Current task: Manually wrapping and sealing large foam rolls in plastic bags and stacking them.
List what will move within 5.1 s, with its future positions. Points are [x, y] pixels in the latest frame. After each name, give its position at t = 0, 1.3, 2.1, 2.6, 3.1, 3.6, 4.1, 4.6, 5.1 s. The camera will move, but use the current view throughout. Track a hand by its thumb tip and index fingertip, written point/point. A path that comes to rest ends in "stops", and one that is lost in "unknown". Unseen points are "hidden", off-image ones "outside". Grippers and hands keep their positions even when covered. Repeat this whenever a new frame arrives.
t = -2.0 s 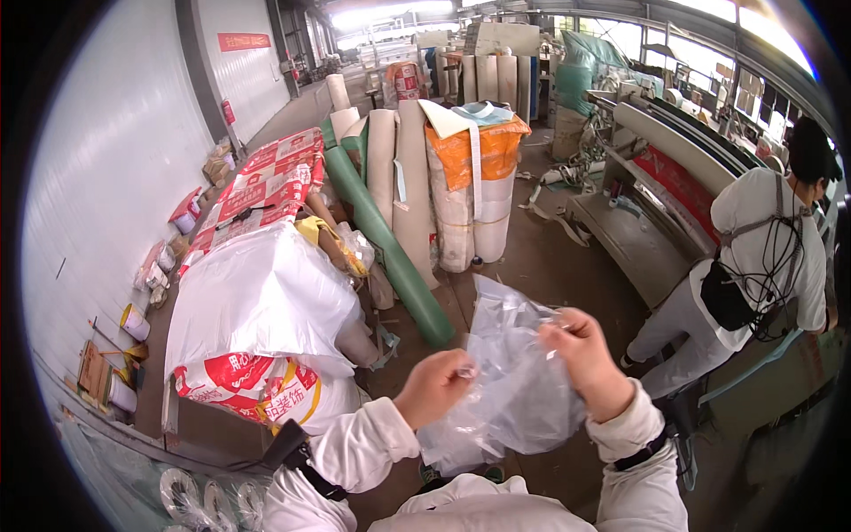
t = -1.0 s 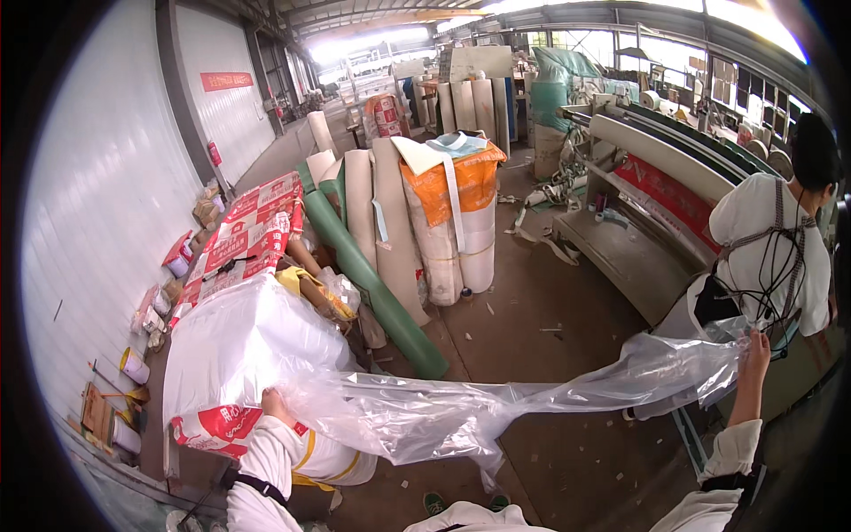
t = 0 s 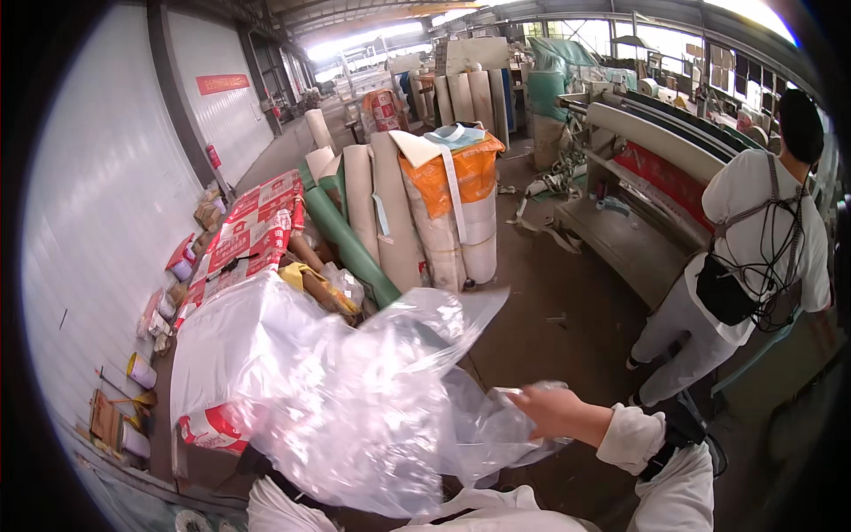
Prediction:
clear plastic bag: [489, 428] [391, 329] [437, 298] [550, 330] [578, 350] [435, 265] [381, 239] [390, 226] [386, 215]
clear plastic bag: [359, 406] [217, 322] [251, 345] [256, 334] stops
left hand: [376, 384]/[372, 369] [128, 301]/[118, 301] [218, 331]/[218, 328] [355, 341]/[362, 292] [502, 355]/[511, 345] [404, 249]/[407, 245] [363, 246]/[369, 247] [382, 217]/[383, 218] [366, 240]/[365, 239]
right hand: [537, 435]/[523, 410] [421, 282]/[419, 276] [528, 229]/[526, 225] [743, 268]/[755, 260] [688, 298]/[690, 288] [455, 246]/[457, 242] [388, 248]/[389, 250] [392, 220]/[393, 216] [402, 180]/[402, 182]

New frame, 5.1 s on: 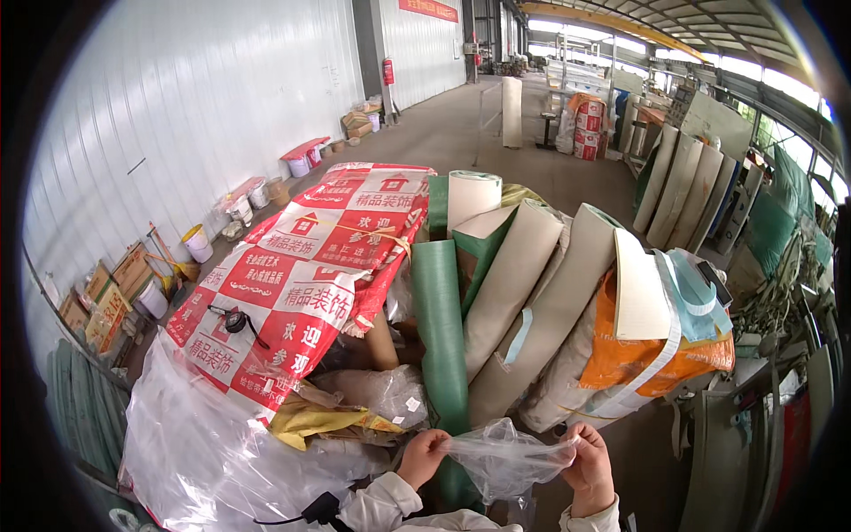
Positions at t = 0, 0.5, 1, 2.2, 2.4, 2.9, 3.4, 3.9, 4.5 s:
clear plastic bag: [505, 460] [455, 427] [404, 393] [278, 426] outside outside hidden outside [538, 520]
green foam roll: [443, 352] [443, 352] [443, 352] outside outside hidden hidden outside outside
left hand: [451, 448]/[451, 441] [413, 422]/[416, 420] [338, 406]/[348, 408] [206, 401]/[194, 377] outside/[153, 513] outside unknown
right hand: [580, 432]/[578, 434] [496, 396]/[498, 399] [431, 319]/[425, 300] outside unknown

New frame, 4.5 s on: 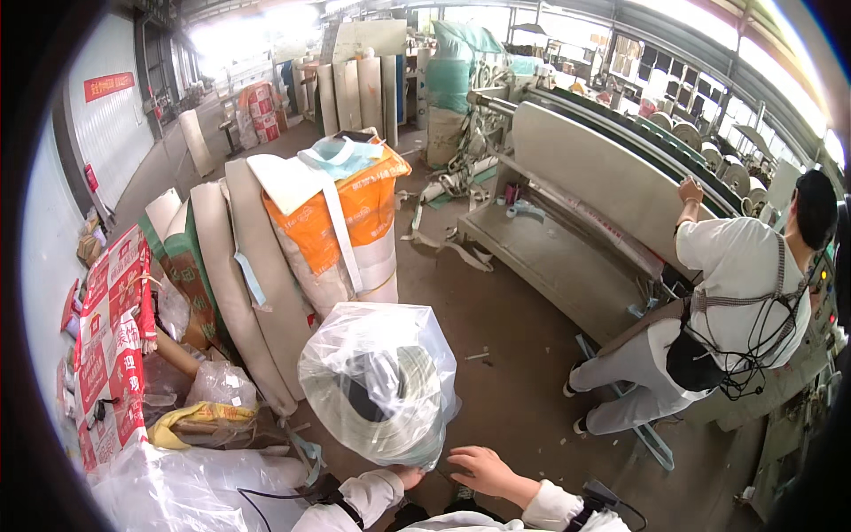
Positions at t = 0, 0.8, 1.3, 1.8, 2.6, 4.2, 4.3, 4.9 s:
clear plastic bag: [380, 375] [436, 359] [499, 383] [504, 409] [578, 422] [502, 465] [512, 466] [514, 486]
green foam roll: [386, 392] [453, 410] [501, 404] [500, 415] [430, 437] stops
left hand: [421, 470]/[423, 464] [428, 525]/outside [544, 497]/[534, 492] [552, 507]/[552, 503] [552, 482]/[551, 478] [458, 474]/[461, 469] [467, 481]/[469, 475] [479, 507]/[479, 503]
right hand: [454, 475]/[451, 460] [428, 508]/[422, 501] [532, 465]/[509, 457] [587, 467]/[599, 449] [649, 426]/[647, 422] [521, 494]/[523, 489] [527, 490]/[529, 485] [536, 486]/[534, 480]

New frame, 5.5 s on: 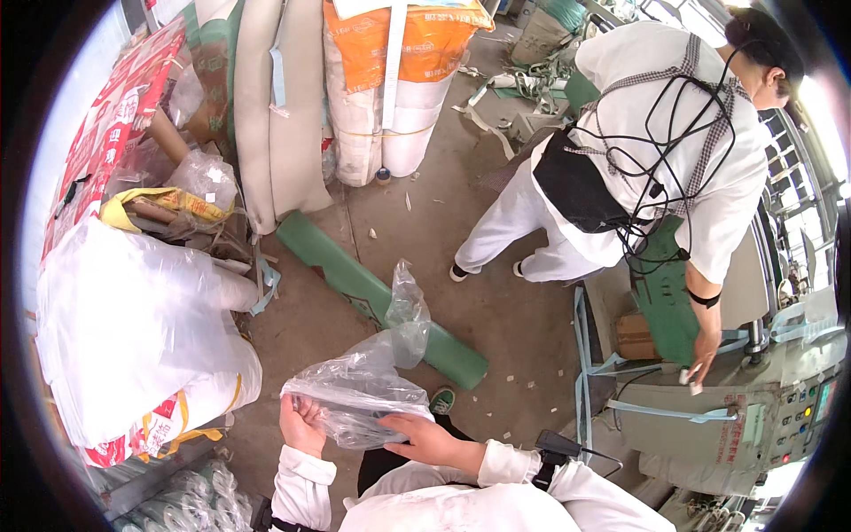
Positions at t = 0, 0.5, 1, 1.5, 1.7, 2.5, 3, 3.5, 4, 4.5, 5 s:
clear plastic bag: [366, 386] [410, 341] [411, 327] [367, 347] [376, 353] [76, 345] outside outside outside [364, 331] hidden
green foam roll: [379, 303] [379, 303] [379, 303] [406, 305] [407, 307] [543, 499] outside outside outside [380, 344] [381, 499]
left hand: [289, 388]/[297, 397] [337, 352]/[349, 359] [361, 346]/[372, 348] [323, 374]/[336, 374] [334, 380]/[346, 379] unknown
right hand: [392, 444]/[383, 420] [498, 385]/[498, 385] [498, 387]/[505, 387] [477, 365]/[478, 372] [478, 376]/[480, 380] [519, 520]/[544, 510] outside outside outside outside [478, 493]/[467, 481]

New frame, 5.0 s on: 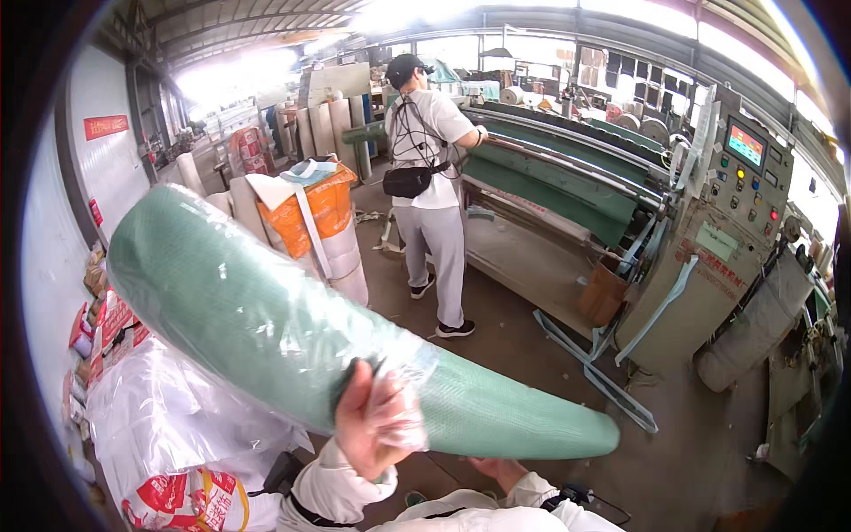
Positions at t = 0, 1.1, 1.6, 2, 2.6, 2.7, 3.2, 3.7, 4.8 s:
clear plastic bag: [273, 313] [378, 356] [368, 416] [359, 425] [415, 376] [433, 380] [461, 404] [444, 490] [436, 447]
green foam roll: [352, 366] [442, 456] stops
left hand: [363, 363]/[370, 405] [229, 322]/[218, 339] [276, 383]/[234, 351] [194, 387]/[146, 366] [287, 445]/[252, 316] [326, 411]/[309, 321] [311, 360]/[329, 365] [452, 447]/[461, 420] [404, 377]/[390, 326]
right hand: [488, 439]/[475, 437] [525, 239]/[538, 241] [472, 376]/[464, 330] [516, 278]/[498, 284] [594, 265]/[556, 227] [590, 227]/[549, 208] [547, 232]/[536, 229] [430, 455]/[389, 441] [408, 419]/[409, 388]

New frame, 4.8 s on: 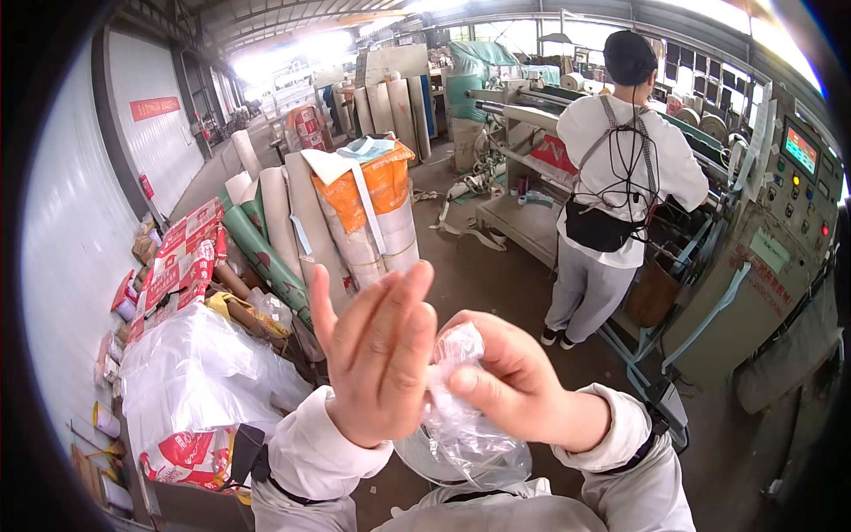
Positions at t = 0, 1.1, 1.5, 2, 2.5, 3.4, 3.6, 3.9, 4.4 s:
clear plastic bag: [465, 432] [361, 389] [277, 393] [365, 457] hidden hidden hidden hidden hidden
green foam roll: [463, 455] [463, 455] [463, 455] [463, 455] outside hidden hidden hidden hidden
left hand: [444, 354]/[434, 298] [438, 449]/[455, 440] [418, 434]/[411, 424] [415, 368]/[398, 379] outside outside outside unknown
right hand: [442, 399]/[448, 367] [448, 450]/[443, 427] [425, 418]/[423, 387] [410, 340]/[417, 344] outside unknown

